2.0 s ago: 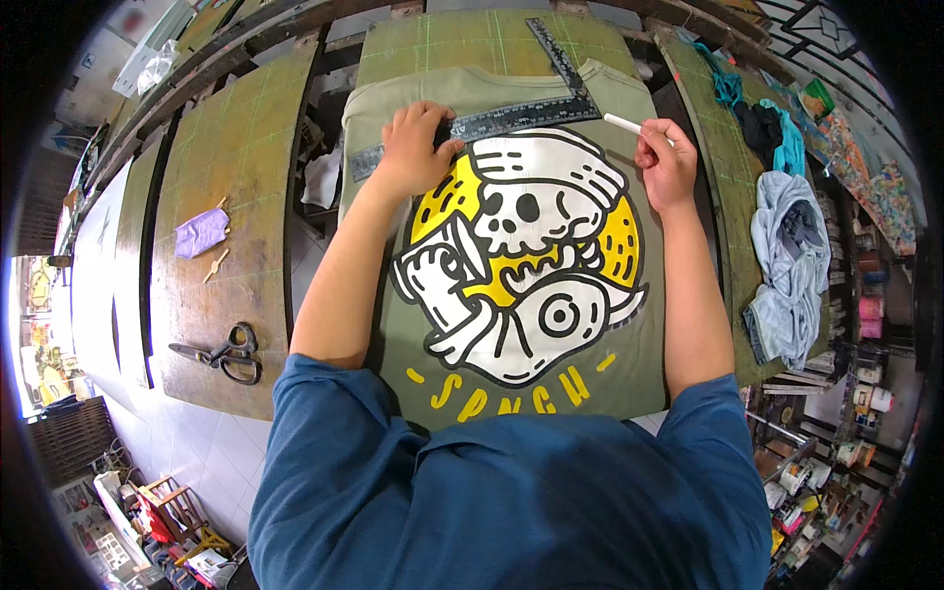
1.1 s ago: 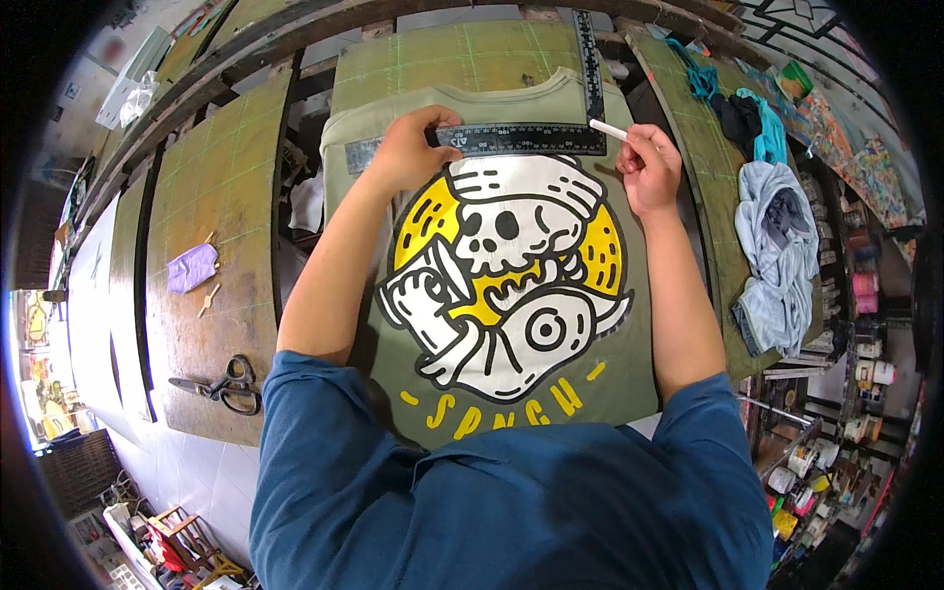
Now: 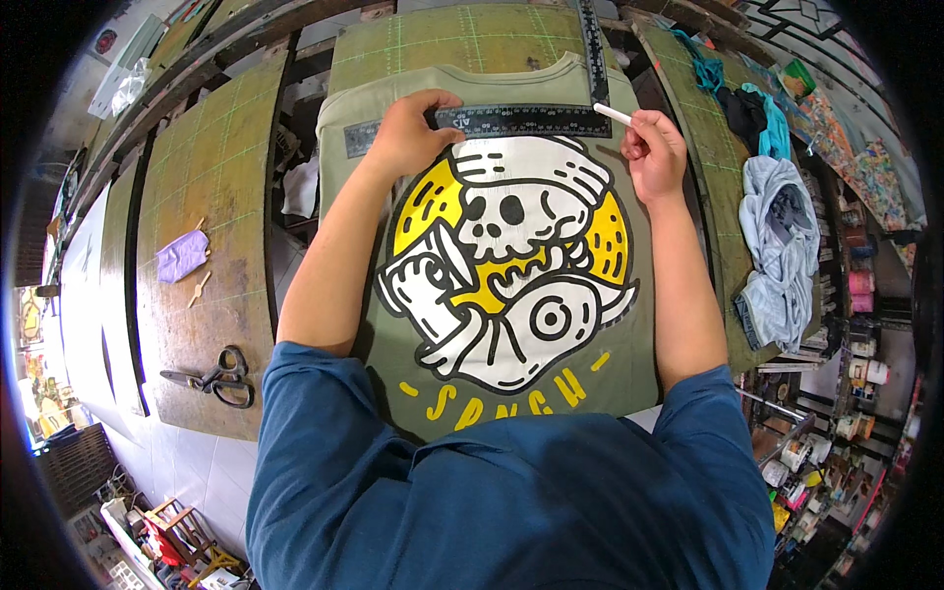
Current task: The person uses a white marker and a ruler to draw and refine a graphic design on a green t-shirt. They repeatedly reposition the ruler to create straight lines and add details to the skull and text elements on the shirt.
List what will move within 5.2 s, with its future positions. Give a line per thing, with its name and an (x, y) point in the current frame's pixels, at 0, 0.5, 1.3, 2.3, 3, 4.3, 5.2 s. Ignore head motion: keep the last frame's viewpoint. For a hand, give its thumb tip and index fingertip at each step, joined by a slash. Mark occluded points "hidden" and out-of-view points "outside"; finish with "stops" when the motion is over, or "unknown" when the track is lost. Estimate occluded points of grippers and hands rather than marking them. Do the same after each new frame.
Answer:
white marker pen: (624, 118) (623, 118) (552, 142) (558, 136) (551, 141) (550, 147) (575, 125)
right hand: (635, 120)/(635, 120) (633, 119)/(631, 118) (555, 142)/(553, 134) (561, 134)/(559, 126) (553, 142)/(551, 133) (552, 145)/(550, 138) (585, 125)/(577, 121)

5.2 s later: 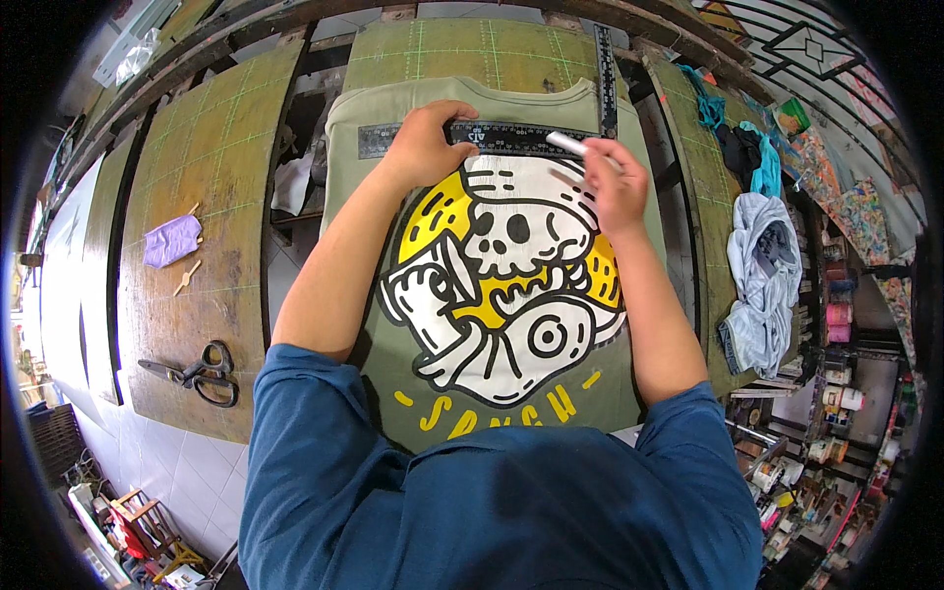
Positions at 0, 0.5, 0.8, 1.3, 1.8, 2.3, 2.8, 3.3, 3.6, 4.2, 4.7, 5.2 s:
black L-shaped metal ruler: (510, 139) (519, 142) (529, 145) (564, 158) (567, 154) (566, 146) (563, 147) (533, 117) (510, 125) (511, 142) stops
white marker pen: (583, 150) (634, 139) (636, 143) (629, 150) (620, 154) (565, 159) (564, 165) (619, 154) (601, 150) (581, 156) (565, 163) (560, 165)
left hand: (472, 147)/(471, 116) (476, 137)/(473, 110) (490, 138)/(489, 110) (532, 150)/(539, 114) (539, 147)/(550, 112) (537, 146)/(552, 112) (539, 147)/(555, 116) (504, 109)/(505, 77) (476, 124)/(466, 94) (488, 138)/(472, 116) (495, 147)/(474, 119) (497, 146)/(475, 117)
right hand: (593, 152)/(585, 147) (650, 146)/(642, 138) (643, 148)/(638, 140) (629, 151)/(628, 144) (622, 156)/(621, 151) (570, 161)/(569, 152) (566, 166)/(566, 159) (618, 157)/(617, 150) (604, 152)/(604, 145) (583, 160)/(582, 151) (569, 167)/(567, 159) (565, 168)/(562, 160)

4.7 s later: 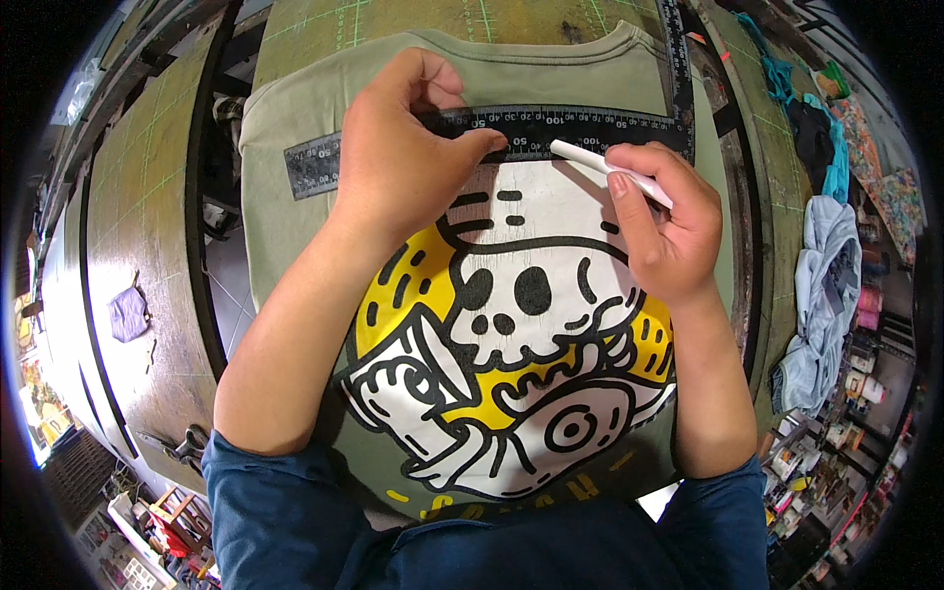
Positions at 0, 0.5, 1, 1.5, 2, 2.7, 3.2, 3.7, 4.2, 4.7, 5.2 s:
black L-shaped metal ruler: (522, 131) (523, 127) (524, 126) (524, 125) (526, 124) (180, 169) (213, 477) (417, 509) (397, 494) (291, 443) (283, 320)
white marker pen: (611, 170) (602, 173) (606, 166) (601, 167) (638, 152) (791, 268) (696, 359) (696, 350) (700, 353) (714, 351) (715, 349)
left hand: (492, 138)/(452, 97) (496, 136)/(453, 92) (497, 134)/(451, 90) (496, 133)/(451, 91) (495, 132)/(446, 89) (172, 331)/(169, 272) (276, 539)/(262, 519) (424, 555)/(411, 546) (399, 540)/(381, 535) (304, 502)/(285, 493) (261, 415)/(241, 394)
right hand: (617, 176)/(614, 162) (609, 178)/(606, 165) (614, 174)/(608, 163) (606, 176)/(602, 167) (646, 165)/(632, 150) (802, 292)/(795, 265) (699, 366)/(696, 349) (698, 357)/(695, 339) (704, 360)/(700, 342) (719, 359)/(715, 342) (723, 360)/(718, 340)

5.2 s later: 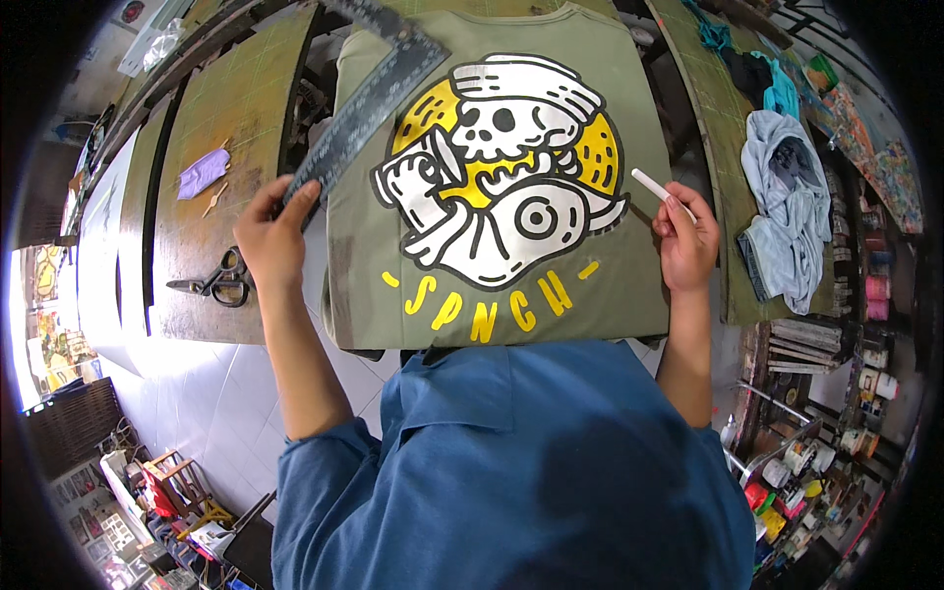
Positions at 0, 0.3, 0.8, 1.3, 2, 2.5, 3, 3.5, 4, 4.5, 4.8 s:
black L-shaped metal ruler: (354, 125) (437, 59) (484, 76) (467, 83) (473, 99) (456, 99) (511, 135) (488, 155) (481, 165) stops
white marker pen: (662, 193) (663, 198) (661, 200) (663, 198) (689, 201) (671, 196) (669, 198) (638, 196) (539, 178) stops
left hand: (313, 186)/(301, 181) (385, 96)/(370, 87) (432, 97)/(421, 87) (431, 102)/(412, 93) (436, 109)/(418, 97) (425, 112)/(402, 101) (481, 148)/(461, 138) (467, 173)/(441, 170) stops
right hand: (672, 201)/(664, 187) (670, 203)/(662, 190) (668, 204)/(662, 192) (670, 206)/(666, 192) (693, 204)/(694, 193) (675, 201)/(674, 190) (673, 203)/(672, 192) (642, 200)/(639, 189) (541, 180)/(538, 170) stops

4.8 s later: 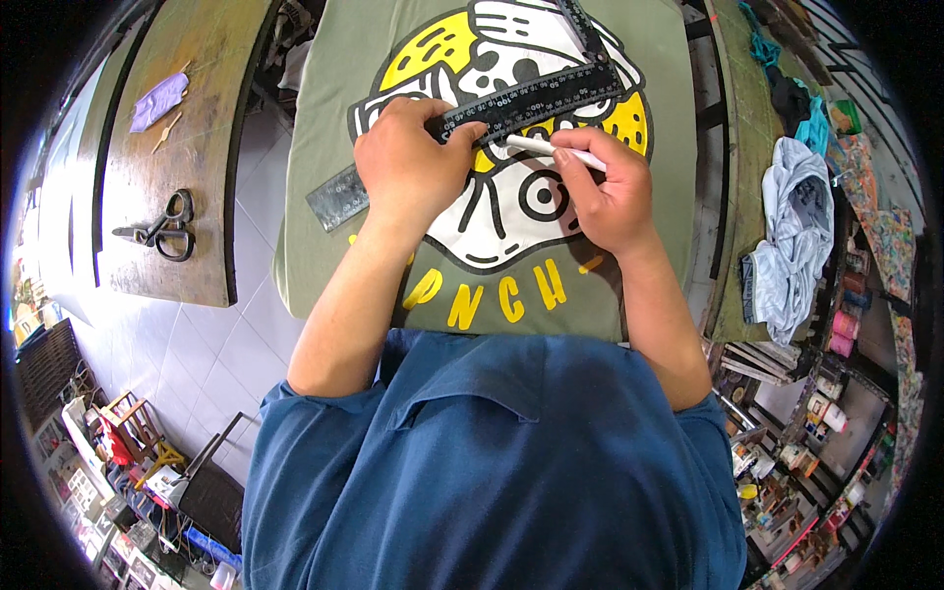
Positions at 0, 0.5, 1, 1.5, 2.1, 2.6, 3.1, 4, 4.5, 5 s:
black L-shaped metal ruler: (487, 117) (486, 115) (491, 116) (492, 113) (492, 111) (493, 110) (488, 111) (417, 69) (347, 128) (394, 144)
white marker pen: (558, 150) (556, 148) (546, 154) (594, 142) (562, 151) (560, 150) (565, 148) (616, 132) (610, 138) (584, 232)
left hand: (475, 130)/(439, 118) (477, 129)/(439, 115) (476, 130)/(437, 113) (477, 130)/(441, 113) (476, 129)/(440, 112) (478, 129)/(440, 111) (468, 127)/(436, 112) (393, 96)/(357, 95) (309, 174)/(292, 180) (349, 185)/(329, 189)
right hand: (558, 153)/(554, 144) (557, 156)/(552, 144) (549, 153)/(545, 143) (597, 145)/(594, 135) (567, 151)/(565, 146) (562, 152)/(561, 146) (570, 152)/(567, 143) (618, 141)/(616, 131) (612, 145)/(611, 134) (587, 235)/(585, 227)

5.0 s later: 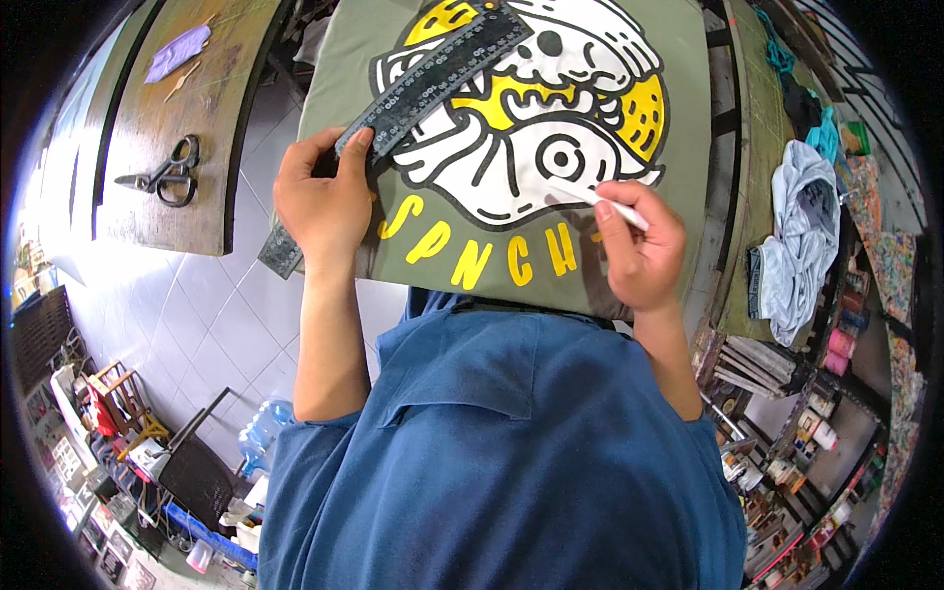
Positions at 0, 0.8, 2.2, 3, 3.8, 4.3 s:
black L-shaped metal ruler: (413, 100) (417, 107) (465, 52) (470, 52) (463, 42) (367, 68)
white marker pen: (599, 201) (697, 212) (639, 104) (636, 110) (658, 103) (686, 102)
left hand: (363, 135)/(341, 139) (361, 148)/(339, 148) (404, 80)/(384, 77) (407, 78)/(387, 76) (394, 74)/(378, 75) (318, 118)/(305, 126)
right hand: (602, 203)/(600, 195) (697, 218)/(700, 207) (638, 107)/(639, 101) (634, 110)/(635, 106) (663, 106)/(660, 101) (690, 104)/(683, 95)

